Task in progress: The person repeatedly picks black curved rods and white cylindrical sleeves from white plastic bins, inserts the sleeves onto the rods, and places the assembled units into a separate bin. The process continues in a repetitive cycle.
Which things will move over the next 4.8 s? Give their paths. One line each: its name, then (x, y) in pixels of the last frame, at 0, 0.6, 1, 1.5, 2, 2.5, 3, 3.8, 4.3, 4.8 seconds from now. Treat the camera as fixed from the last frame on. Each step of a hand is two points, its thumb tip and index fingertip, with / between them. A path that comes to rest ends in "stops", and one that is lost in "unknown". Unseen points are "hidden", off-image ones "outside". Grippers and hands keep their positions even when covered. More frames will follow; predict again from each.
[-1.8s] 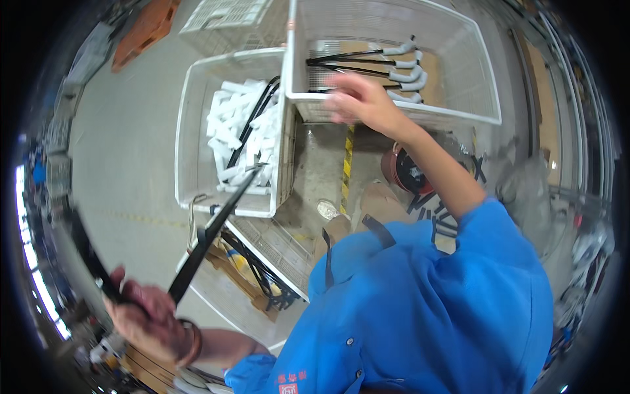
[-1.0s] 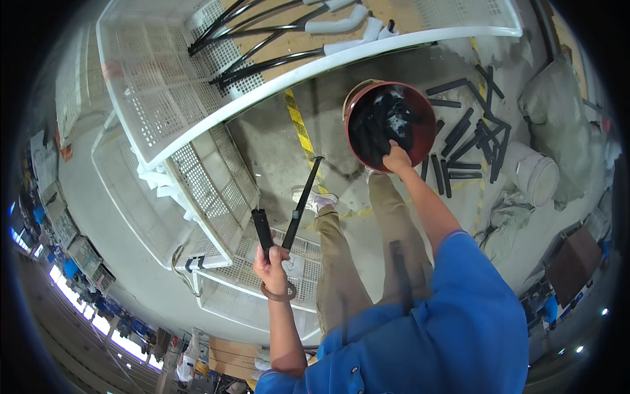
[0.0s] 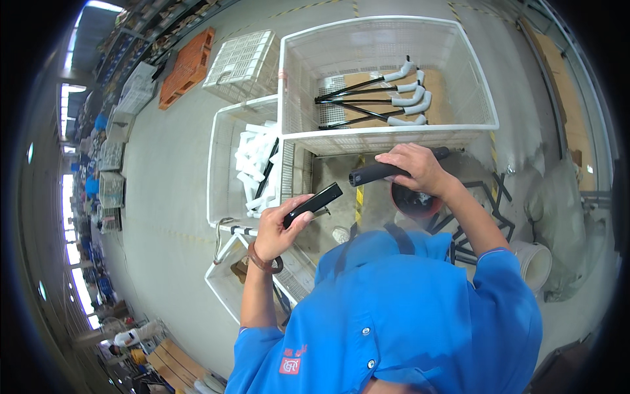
black curved rod: (307, 207) (327, 225) (356, 228) (326, 213) (354, 251) (308, 287) (313, 309) (290, 294) (279, 279) (253, 266)
black foam grip: (394, 166) (388, 203) (368, 224) (378, 138) (320, 179) (234, 219) (275, 274) (248, 260) (231, 232) (193, 228)
white foam sleeve: hidden hidden hidden hidden hidden hidden hidden (284, 149) (273, 163) (231, 159)
left hand: (311, 215)/(310, 198) (326, 238)/(324, 220) (347, 248)/(334, 233) (297, 261)/(301, 244) (334, 265)/(330, 268) (261, 262)/(265, 263) (292, 287)/(294, 292) (266, 270)/(266, 272) (254, 260)/(254, 263) (221, 253)/(224, 257)
right hand: (394, 178)/(380, 157) (374, 216)/(361, 210) (354, 238)/(350, 221) (358, 161)/(358, 137) (323, 200)/(315, 200) (244, 231)/(226, 239) (286, 190)/(285, 189) (254, 170)/(255, 171) (230, 182)/(229, 185) (215, 185)/(191, 165)

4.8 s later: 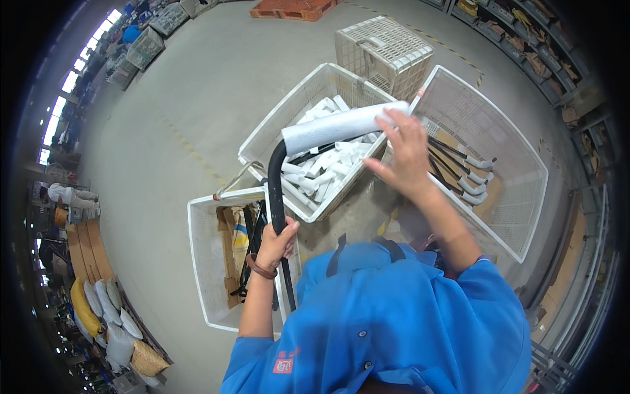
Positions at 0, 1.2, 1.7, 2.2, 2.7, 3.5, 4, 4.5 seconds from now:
black curved rod: (282, 241) (400, 197) (435, 172) stops
white foam sleeve: (343, 125) (494, 246) (474, 209) stops
black curved rod: (336, 145) (336, 145) (336, 145) (336, 145) (337, 142) (447, 224) (322, 191) (362, 240)
black foam grip: hidden hidden hidden hidden hidden hidden (426, 264) (430, 282)
left hand: (296, 224)/(293, 229) (394, 198)/(396, 171) (338, 213)/(330, 204) (356, 197)/(349, 187) (358, 192)/(351, 185) (451, 209)/(466, 193) (436, 126)/(413, 117) (427, 212)/(423, 219)
right hand: (373, 159)/(383, 120) (481, 228)/(485, 213) (464, 166)/(465, 148) (373, 126)/(374, 125) (364, 127)/(369, 129) (490, 226)/(499, 209) (420, 264)/(424, 263) (431, 294)/(428, 296)

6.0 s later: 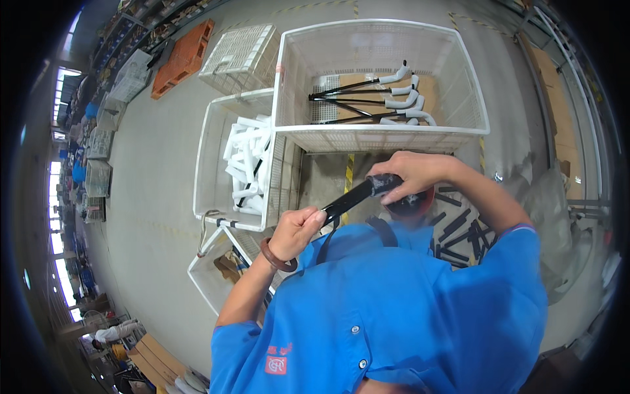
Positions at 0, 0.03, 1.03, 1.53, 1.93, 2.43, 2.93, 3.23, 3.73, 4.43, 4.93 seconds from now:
black curved rod: (340, 207) (342, 210) (297, 230) (323, 258) (281, 273) (268, 276) (298, 299) (271, 282) (232, 261) (225, 256) (257, 252)
black foam grip: (392, 182) (393, 186) (340, 151) (303, 222) (250, 213) (235, 232) (262, 264) (235, 243) (202, 217) (189, 216) hidden
white foam sleeve: hidden hidden hidden hidden hidden hidden (307, 164) (287, 155) (284, 157) (253, 148) (287, 169)
left hand: (323, 214)/(312, 230) (324, 217)/(313, 232) (294, 272)/(295, 266) (321, 268)/(318, 270) (265, 251)/(268, 253) (254, 255)/(259, 263) (274, 265)/(276, 269) (248, 250)/(252, 257) (224, 244)/(223, 248) (211, 245)/(212, 250) (242, 240)/(242, 240)
right hand: (385, 203)/(374, 182) (388, 207)/(378, 189) (332, 168)/(329, 147) (307, 221)/(306, 219) (250, 202)/(241, 200) (267, 174)/(262, 172) (276, 167)/(275, 166) (241, 155)/(240, 152) (242, 138)/(240, 143) (218, 158)/(199, 144) (215, 204)/(205, 207)

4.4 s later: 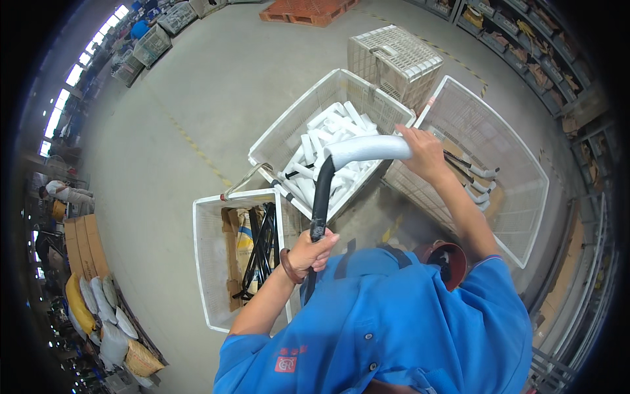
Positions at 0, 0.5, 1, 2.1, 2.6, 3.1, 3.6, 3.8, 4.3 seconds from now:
black curved rod: (315, 246) (346, 260) (414, 212) hidden hidden hidden (444, 176) stops
white foam sleeve: (367, 148) (390, 193) (495, 256) hidden hidden hidden (476, 205) stops
black curved rod: (338, 155) (338, 155) (338, 155) (338, 155) (357, 126) (464, 211) (393, 228) (364, 250) (367, 250)
black foam grip: hidden hidden hidden hidden hidden hidden hidden (433, 268) (446, 278)
left hand: (333, 236)/(326, 240) (384, 257)/(375, 254) (429, 214)/(431, 190) (366, 200)/(360, 192) (364, 198)/(357, 189) (456, 196)/(471, 155) (428, 230)/(427, 219) (404, 242)/(400, 238) (408, 234)/(402, 241)
right hand: (400, 156)/(399, 128) (391, 207)/(381, 201) (486, 243)/(491, 230) (387, 146)/(389, 148) (376, 124)/(377, 120) (494, 183)/(498, 168) (465, 250)/(465, 251) (429, 268)/(434, 270) (444, 286)/(442, 283)

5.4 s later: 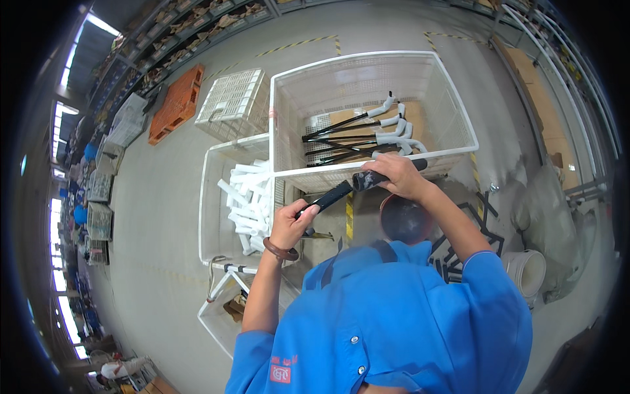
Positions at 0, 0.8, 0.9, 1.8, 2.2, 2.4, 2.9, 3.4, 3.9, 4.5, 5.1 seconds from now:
black curved rod: (320, 203) (324, 221) (326, 225) (307, 213) (321, 237) (336, 260) (285, 295) (297, 334) (304, 328) (239, 310) (251, 317)
black foam grip: (388, 173) (369, 201) (371, 205) (407, 168) (361, 155) (322, 221) (255, 241) (253, 292) (268, 299) (189, 259) (206, 271)
white foam sleeve: hidden hidden hidden hidden hidden hidden hidden hidden (254, 200) (250, 195) (266, 174)
left hand: (315, 208)/(306, 218) (314, 228)/(305, 239) (318, 232)/(306, 242) (294, 268)/(291, 250) (308, 284)/(314, 274) (330, 283)/(328, 281) (269, 272)/(272, 275) (276, 309)/(278, 314) (284, 299)/(283, 302) (216, 284)/(218, 288) (237, 299)/(237, 303)
right hand: (381, 183)/(367, 168) (363, 217)/(346, 196) (368, 220)/(352, 205) (376, 169)/(372, 154) (336, 178)/(334, 161) (327, 228)/(316, 224) (259, 228)/(243, 229) (270, 204)/(267, 201) (264, 205)/(266, 198) (269, 183)/(257, 179) (284, 189)/(282, 176)

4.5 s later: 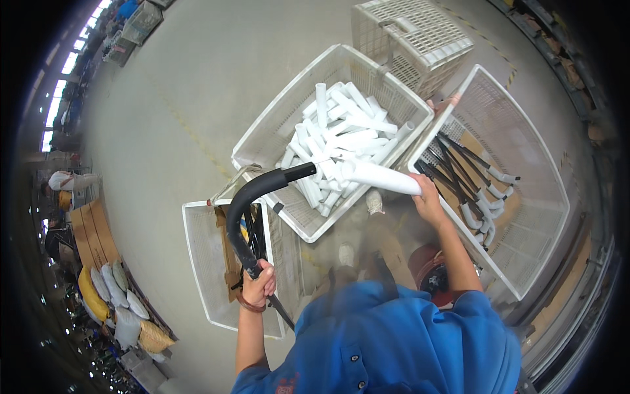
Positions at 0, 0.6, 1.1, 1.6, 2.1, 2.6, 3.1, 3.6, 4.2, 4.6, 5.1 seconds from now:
black curved rod: (259, 276) (270, 302) (306, 302) (335, 319) (323, 317) (281, 295) (274, 308) (317, 327) (353, 344) (362, 332) (430, 282)
black foam grip: (242, 198) (260, 235) (285, 244) (310, 279) (302, 277) (263, 231) (265, 241) (334, 288) hidden hidden hidden
white foam sleeve: (382, 178) (424, 183) (409, 94) hidden hidden hidden hidden hidden hidden hidden hidden
white foam sleeve: hidden hidden hidden (364, 143) (353, 132) (433, 178) (415, 220) (410, 278) (398, 323) (436, 312) (508, 299)
left hand: (270, 268)/(268, 272) (285, 297)/(280, 298) (317, 293)/(315, 299) (343, 310)/(343, 317) (333, 309)/(333, 314) (294, 293)/(292, 294) (292, 303)/(287, 305) (338, 324)/(330, 321) (382, 346)/(370, 338) (384, 345)/(379, 332) (476, 300)/(488, 278)
right hand: (416, 193)/(409, 176) (427, 222)/(434, 201) (413, 96)/(409, 101) (362, 158)/(358, 151) (365, 135)/(361, 132) (482, 165)/(474, 164) (478, 225)/(471, 220) (457, 259)/(450, 243) (413, 319)/(405, 313) (404, 321)/(404, 318) (483, 308)/(488, 286)

